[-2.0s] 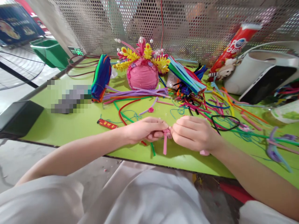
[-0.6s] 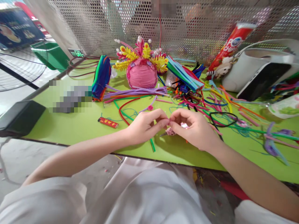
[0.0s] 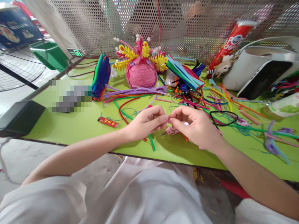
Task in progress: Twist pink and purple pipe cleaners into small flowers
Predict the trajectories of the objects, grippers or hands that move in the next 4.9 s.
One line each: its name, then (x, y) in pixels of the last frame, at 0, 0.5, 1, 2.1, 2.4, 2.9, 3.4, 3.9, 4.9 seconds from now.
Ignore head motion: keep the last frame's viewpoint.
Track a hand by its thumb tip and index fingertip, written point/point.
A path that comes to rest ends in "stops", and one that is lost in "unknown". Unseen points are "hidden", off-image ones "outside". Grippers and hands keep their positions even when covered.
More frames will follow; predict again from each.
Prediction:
pink pipe cleaner flower: (168, 119) (169, 116) (169, 118) (169, 120) (169, 120) (169, 120) (167, 123) (167, 122) (167, 125)
left hand: (171, 116)/(163, 123) (171, 114)/(163, 120) (169, 122)/(166, 122) (164, 124)/(166, 125) (167, 123)/(167, 124) (167, 120)/(163, 124) (167, 122)/(163, 125) (166, 120)/(163, 126) (171, 118)/(161, 129)
right hand: (169, 120)/(170, 122) (171, 119)/(170, 121) (167, 120)/(169, 120) (168, 124)/(166, 125) (167, 121)/(169, 125) (167, 123)/(169, 123) (164, 126)/(168, 125) (165, 127)/(168, 125) (171, 126)/(169, 130)

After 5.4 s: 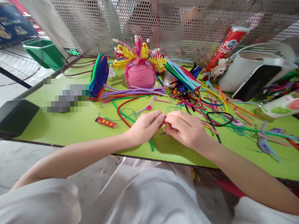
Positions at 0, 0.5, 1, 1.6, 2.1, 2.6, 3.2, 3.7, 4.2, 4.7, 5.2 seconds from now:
left hand: (167, 114)/(157, 127) (168, 111)/(158, 123) (163, 115)/(159, 122) (162, 123)/(164, 118) (163, 120)/(163, 121) (164, 121)/(164, 123) (162, 127)/(161, 127) (167, 114)/(164, 115) (166, 122)/(167, 121) (168, 114)/(163, 119) (164, 123)/(165, 123)
right hand: (168, 124)/(164, 123) (172, 120)/(166, 121) (165, 120)/(165, 120) (166, 121)/(166, 123) (168, 120)/(168, 122) (168, 124)/(169, 125) (166, 127)/(169, 129) (167, 117)/(166, 115) (168, 122)/(168, 123) (169, 115)/(168, 120) (168, 121)/(168, 125)

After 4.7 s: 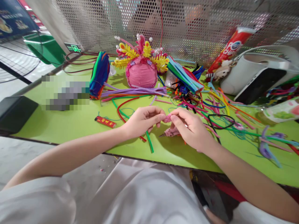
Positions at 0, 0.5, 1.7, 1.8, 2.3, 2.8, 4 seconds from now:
pink pipe cleaner flower: (168, 118) (167, 123) (168, 125) (168, 124) (167, 124) (166, 124) (166, 129)
left hand: (169, 116)/(163, 120) (165, 125)/(165, 125) (169, 125)/(166, 128) (169, 124)/(166, 127) (164, 125)/(164, 126) (163, 125)/(165, 125) (165, 131)/(156, 130)
right hand: (170, 117)/(168, 121) (168, 123)/(169, 127) (169, 126)/(171, 132) (168, 126)/(170, 131) (171, 126)/(171, 128) (170, 128)/(170, 129) (168, 132)/(170, 133)

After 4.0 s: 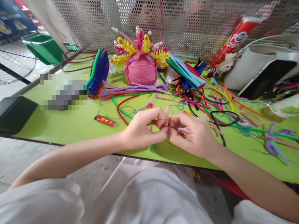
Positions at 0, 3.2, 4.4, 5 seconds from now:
pink pipe cleaner flower: (168, 126) (206, 108) stops
left hand: (166, 129)/(157, 128) (82, 96)/(69, 76) (78, 94)/(69, 80) (80, 94)/(71, 79)
right hand: (170, 130)/(172, 131) (208, 110)/(209, 108) stops

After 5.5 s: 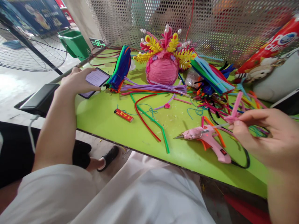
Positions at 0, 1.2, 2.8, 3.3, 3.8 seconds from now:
left hand: (103, 87)/(95, 69) (102, 88)/(95, 76) (101, 89)/(96, 74) (103, 88)/(98, 72) (97, 83)/(85, 67)

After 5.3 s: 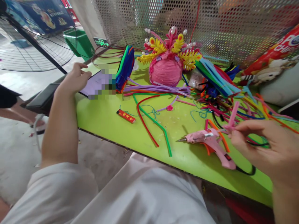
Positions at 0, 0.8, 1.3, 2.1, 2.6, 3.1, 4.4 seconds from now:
pink pipe cleaner flower: (230, 128) (224, 130) (220, 133) (203, 123) (201, 122) (198, 125) (200, 128)
left hand: (91, 75)/(86, 67) (90, 75)/(89, 71) (90, 77)/(90, 72) (210, 141)/(195, 127) (201, 133)/(197, 130) (202, 127)/(192, 132) (201, 128)/(190, 134)
right hand: (236, 127)/(239, 129) (233, 130)/(233, 132) (227, 133)/(228, 137) (204, 122)/(207, 124) (204, 126)/(199, 128) unknown

